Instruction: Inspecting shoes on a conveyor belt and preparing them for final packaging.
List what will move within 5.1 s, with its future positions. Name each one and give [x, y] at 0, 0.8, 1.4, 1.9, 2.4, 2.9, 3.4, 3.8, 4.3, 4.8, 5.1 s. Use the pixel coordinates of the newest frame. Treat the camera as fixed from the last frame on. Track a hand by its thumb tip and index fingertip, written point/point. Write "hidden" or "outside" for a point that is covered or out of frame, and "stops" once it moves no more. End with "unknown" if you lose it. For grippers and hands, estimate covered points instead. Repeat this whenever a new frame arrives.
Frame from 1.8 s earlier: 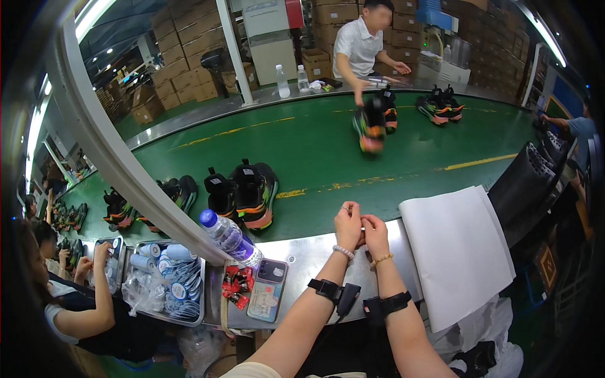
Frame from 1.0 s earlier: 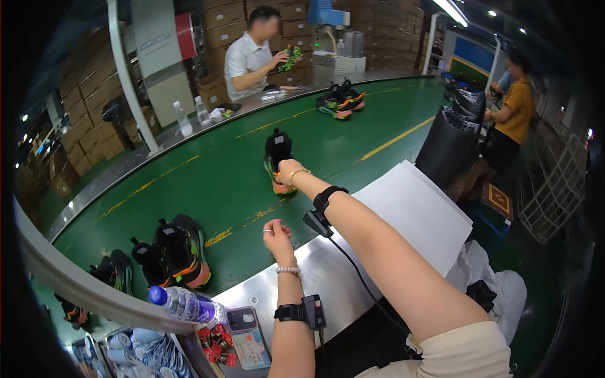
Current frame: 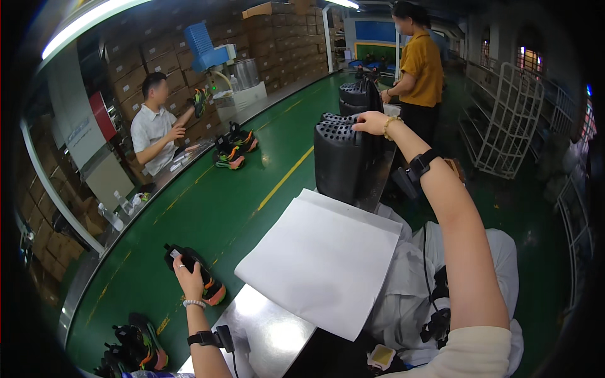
black sneaker with orange heel: [196, 274] [164, 309] [156, 308] [157, 307] [168, 300] [190, 283] [189, 290] [175, 306] [168, 311] [179, 298] [184, 296]
black perforated insole: [342, 123] [197, 280] hidden hidden hidden hidden hidden hidden hidden hidden hidden
left hand: [193, 263]/[182, 256] [218, 297]/[191, 293] [219, 295]/[199, 292] [218, 298]/[204, 294] [205, 305]/[197, 294] [189, 282]/[176, 282] [180, 292]/[179, 290] [194, 313]/[184, 306] [199, 312]/[182, 301] [187, 289]/[179, 288] [190, 299]/[190, 299]
right hand: [352, 129]/[358, 121] [202, 270]/[214, 256] [198, 281]/[202, 273] [198, 284]/[201, 277] [203, 298]/[203, 290] [250, 342]/[252, 342] [250, 334]/[252, 336] [255, 331]/[256, 333] [258, 330]/[258, 333] [253, 333]/[255, 335] [251, 337]/[253, 337]

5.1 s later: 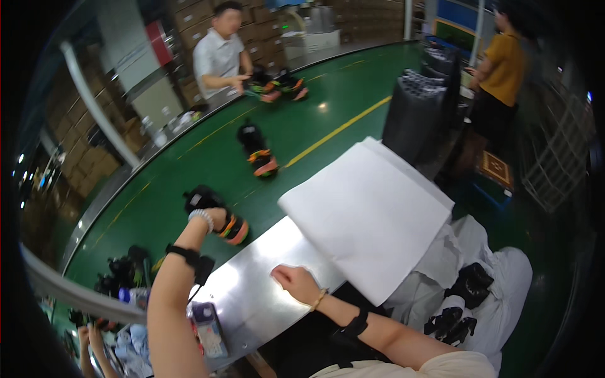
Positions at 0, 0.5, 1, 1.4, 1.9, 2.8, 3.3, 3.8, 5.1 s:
black sneaker with orange heel: [217, 215] [204, 220] [201, 222] [196, 228] [196, 234] [202, 240] [201, 224] [202, 216] [186, 237]
black sneaker with orange heel: [256, 149] [256, 149] [256, 149] [256, 149] [256, 149] [256, 149] [256, 149] [231, 163] [244, 194]
left hand: [219, 222]/[219, 222] [204, 227]/[203, 227] [203, 225]/[201, 226] [202, 231]/[201, 227] [207, 245]/[210, 237] [210, 254]/[209, 245] [216, 237]/[214, 235] [217, 252]/[212, 246] [198, 247]/[197, 248]
right hand: [274, 274]/[275, 275] [266, 278]/[265, 278] [267, 278]/[267, 279] [266, 275]/[264, 276] [267, 276]/[266, 276] [273, 277]/[275, 279] [226, 238]/[225, 243] [228, 180]/[230, 169] [290, 175]/[279, 151]

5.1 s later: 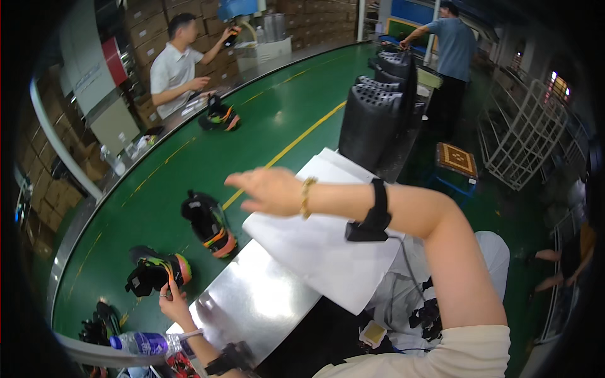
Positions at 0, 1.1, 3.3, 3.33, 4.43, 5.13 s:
black sneaker with orange heel: [159, 271] [159, 251] [146, 280] stops
black sneaker with orange heel: [209, 224] [209, 224] [191, 244] [191, 245] [184, 239] [170, 247]
left hand: [172, 281]/[171, 281] [200, 248]/[199, 246] [211, 266]/[196, 265] [211, 266]/[196, 265] [205, 281]/[201, 274] [171, 277]/[194, 273]
right hand: [251, 202]/[237, 178] [393, 81]/[401, 70] [191, 249]/[192, 244] [191, 250]/[192, 246] [238, 278]/[239, 284] [232, 281]/[234, 284]

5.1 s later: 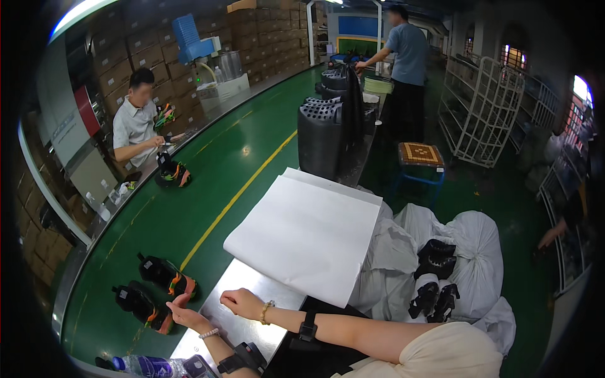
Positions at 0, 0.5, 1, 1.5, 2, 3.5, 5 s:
left hand: [165, 302]/[186, 297] [179, 287]/[202, 298] [189, 286]/[193, 275] [322, 308]/[335, 301] [354, 346]/[368, 338] [369, 354]/[365, 348] [374, 366]/[372, 359]
right hand: [222, 299]/[224, 303] [222, 297]/[225, 302] [216, 296]/[218, 298] [216, 294]/[219, 296] [225, 297]/[224, 300] [229, 286]/[233, 291] [230, 294]/[232, 297]

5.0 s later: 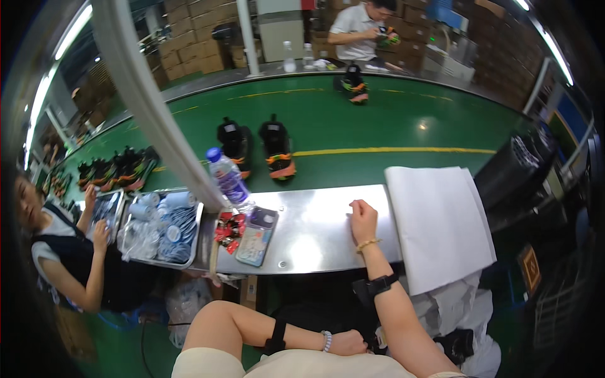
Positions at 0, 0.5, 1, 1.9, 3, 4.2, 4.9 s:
black sneaker with orange heel: [388, 37] [388, 37] [388, 37] [388, 37] [388, 37] [347, 148] [345, 146]
black perforated insole: hidden hidden hidden hidden hidden [522, 147] [530, 132]
left hand: [355, 355]/[360, 349] [336, 348]/[351, 344] [376, 342]/[383, 334] [377, 337]/[378, 333] [338, 207]/[349, 222] [355, 134]/[351, 126] [351, 170]/[344, 153]
right hand: [356, 202]/[352, 206] [350, 203]/[346, 203] [338, 187]/[334, 189] [338, 189]/[336, 192] [344, 165]/[344, 161] [516, 151]/[523, 142] [530, 149]/[543, 145]

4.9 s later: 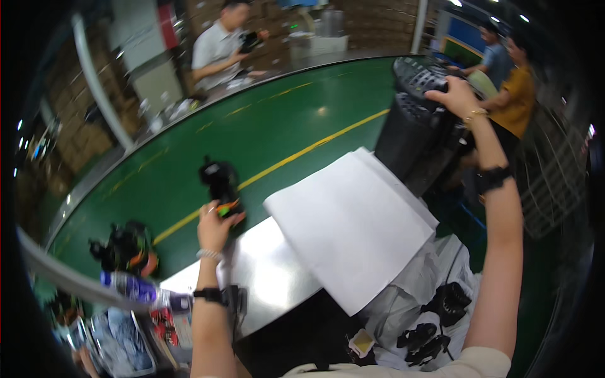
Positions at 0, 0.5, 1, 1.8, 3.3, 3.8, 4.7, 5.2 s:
black sneaker with orange heel: [222, 191] [228, 191] [225, 190] [195, 201] [195, 201] [195, 201] [195, 201] [185, 214]
black sneaker with orange heel: [251, 42] [251, 42] [251, 42] [251, 42] [240, 186] [240, 185] [232, 192] [218, 200]
black perforated insole: [419, 77] [223, 194] hidden hidden hidden hidden hidden hidden
black perforated insole: hidden hidden hidden hidden [253, 169] [229, 187] hidden hidden
left hand: [233, 217]/[219, 203] [240, 217]/[213, 203] [240, 216]/[224, 205] [213, 213]/[199, 196] [252, 216]/[235, 200] [250, 212]/[236, 201] [228, 216]/[218, 207] [212, 258]/[204, 256]
right hand: [426, 96]/[442, 83] [224, 190]/[240, 181] [221, 195]/[235, 190] [247, 190]/[247, 170] [269, 170]/[282, 153] [232, 190]/[236, 179] [227, 192]/[229, 182] [236, 248]/[239, 237]

